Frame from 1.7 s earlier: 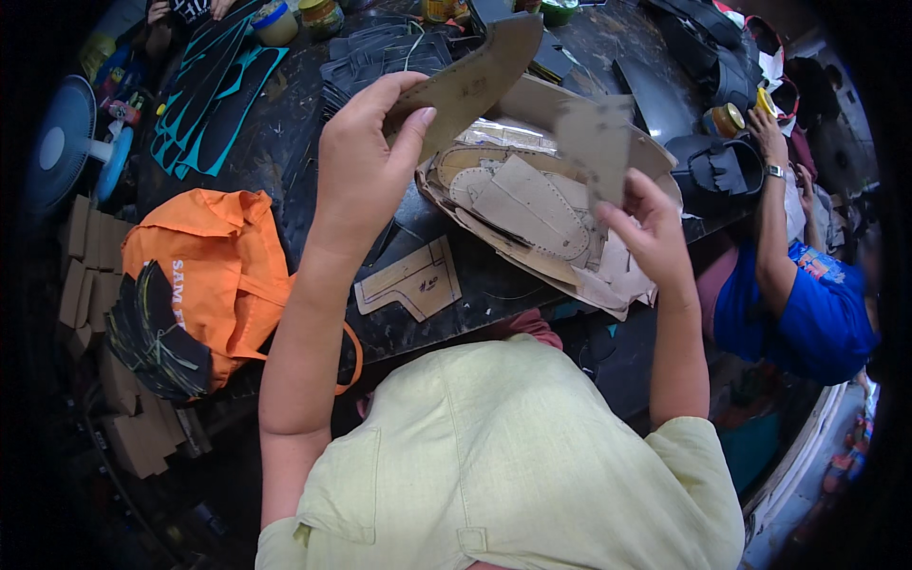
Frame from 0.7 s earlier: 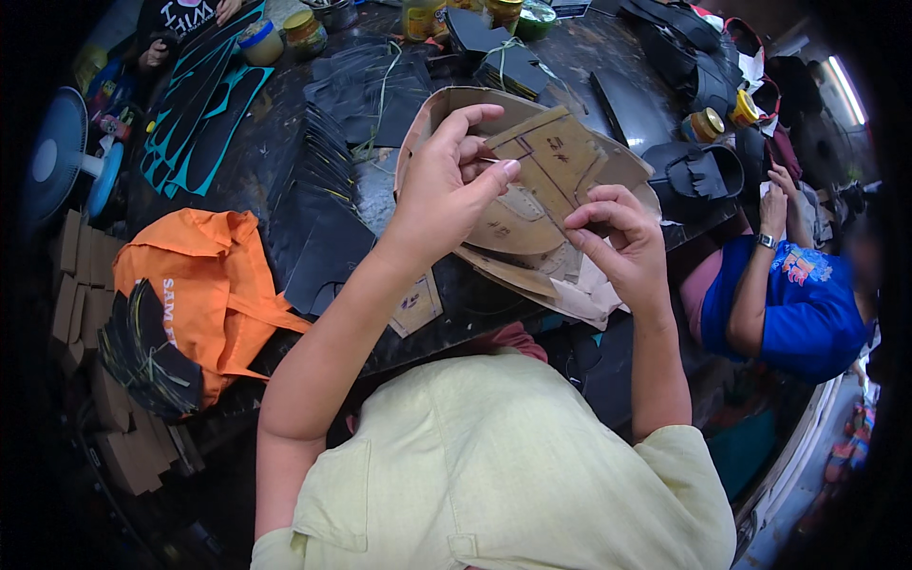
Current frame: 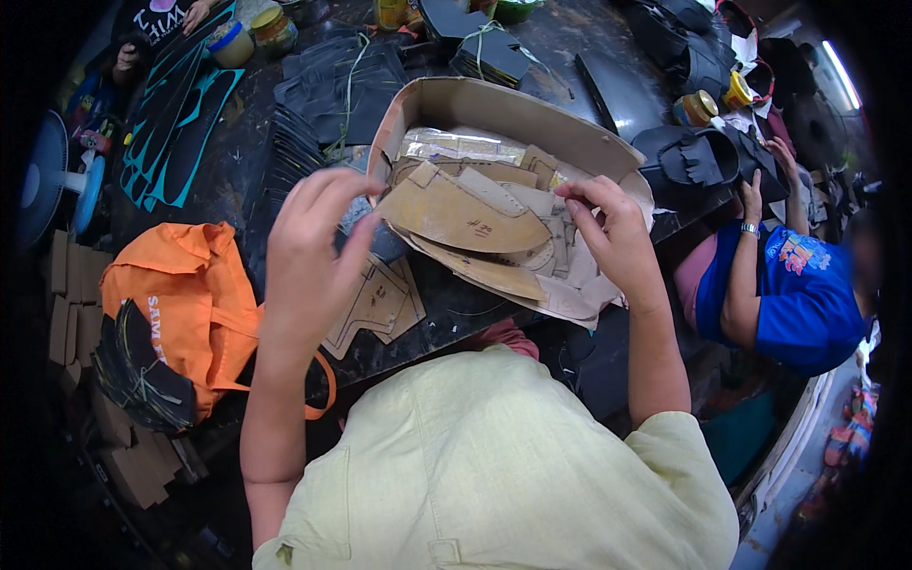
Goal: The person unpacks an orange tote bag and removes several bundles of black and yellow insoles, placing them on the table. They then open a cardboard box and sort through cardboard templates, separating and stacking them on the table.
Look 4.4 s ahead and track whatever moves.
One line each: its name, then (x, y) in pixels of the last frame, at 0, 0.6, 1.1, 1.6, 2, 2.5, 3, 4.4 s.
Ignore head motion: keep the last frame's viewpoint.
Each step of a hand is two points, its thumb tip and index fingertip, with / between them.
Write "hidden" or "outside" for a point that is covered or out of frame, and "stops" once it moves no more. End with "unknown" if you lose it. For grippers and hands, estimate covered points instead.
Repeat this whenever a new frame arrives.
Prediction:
curved brown cardboard template: (463, 217) (504, 248) (502, 265) hidden hidden hidden hidden hidden
stack of cardboard templates: (520, 235) (525, 228) (493, 227) (501, 244) (507, 253) (501, 264) (493, 258) (496, 269)
left hand: (373, 224)/(376, 196) (467, 228)/(483, 215) (451, 275)/(459, 263) (470, 262)/(478, 237) (454, 277)/(464, 262) (459, 278)/(472, 256) (467, 273)/(474, 259) (466, 282)/(471, 261)
right hand: (572, 204)/(561, 192) (570, 204)/(554, 192) (558, 212)/(553, 196) (538, 272)/(534, 254) (569, 237)/(566, 219) (560, 242)/(552, 222) (525, 269)/(517, 246) (520, 229)/(511, 192)

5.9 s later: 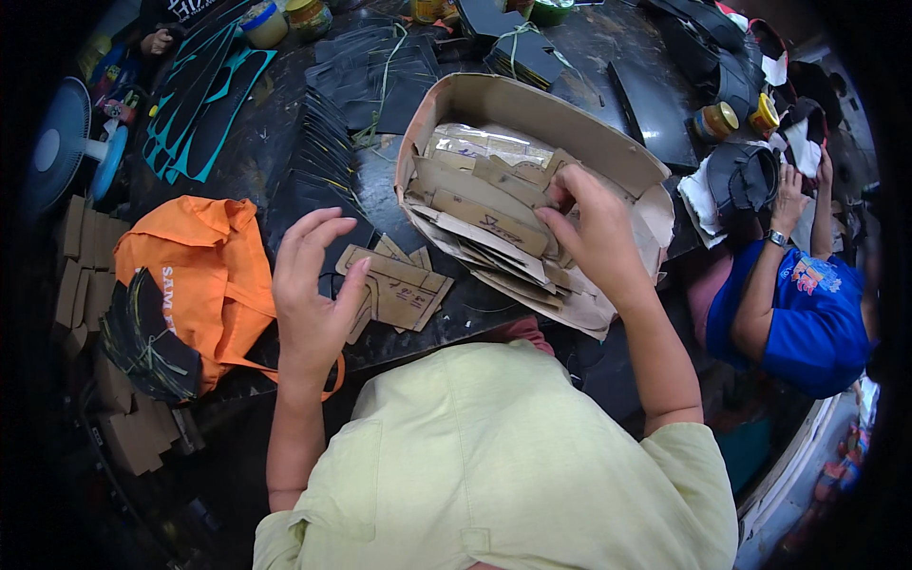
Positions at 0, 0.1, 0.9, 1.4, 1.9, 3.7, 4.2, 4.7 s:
L-shaped cardboard template marked #10: (470, 192) (475, 197) (474, 209) (390, 226) (376, 289) (387, 284) stops
left hand: (362, 262)/(350, 221) (390, 248)/(390, 205) (418, 173)/(435, 122) (335, 211)/(343, 175) (327, 262)/(336, 242) unknown
right hand: (544, 215)/(557, 194) (543, 219)/(552, 201) (556, 266)/(552, 253) (592, 206)/(590, 186) (594, 207)/(589, 195) (560, 221)/(559, 204) (564, 229)/(566, 192) (557, 200)/(569, 165)

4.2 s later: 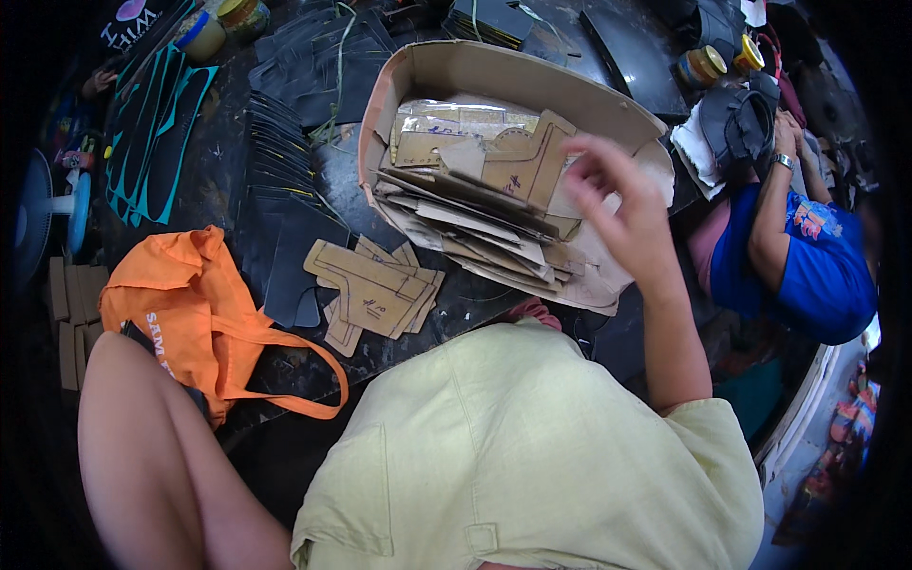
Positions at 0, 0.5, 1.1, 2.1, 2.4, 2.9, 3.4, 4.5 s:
angled cardboard template with ink lines: (527, 161) (529, 160) (593, 140) (371, 282) (330, 271) stops
fringed cardboard template: hidden hidden (535, 117) (529, 126) (524, 135) hidden hidden hidden
stack of cardboard templates: (477, 225) (477, 225) (477, 225) (477, 225) (477, 225) (502, 234) stops
right hand: (558, 202)/(555, 160) (545, 169)/(554, 128) (596, 131)/(605, 103) (568, 145)/(576, 110) (569, 165)/(563, 125) (587, 208)/(579, 170) (562, 253)/(556, 233) (561, 196)/(568, 159)

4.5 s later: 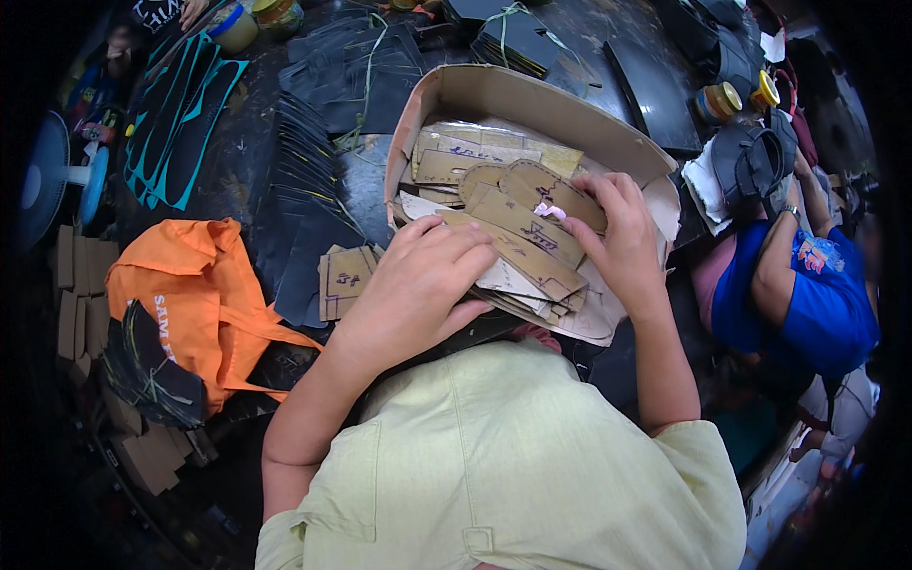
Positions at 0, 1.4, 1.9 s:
right hand: (572, 223)/(581, 188) (586, 209)/(584, 182) (579, 215)/(578, 190)

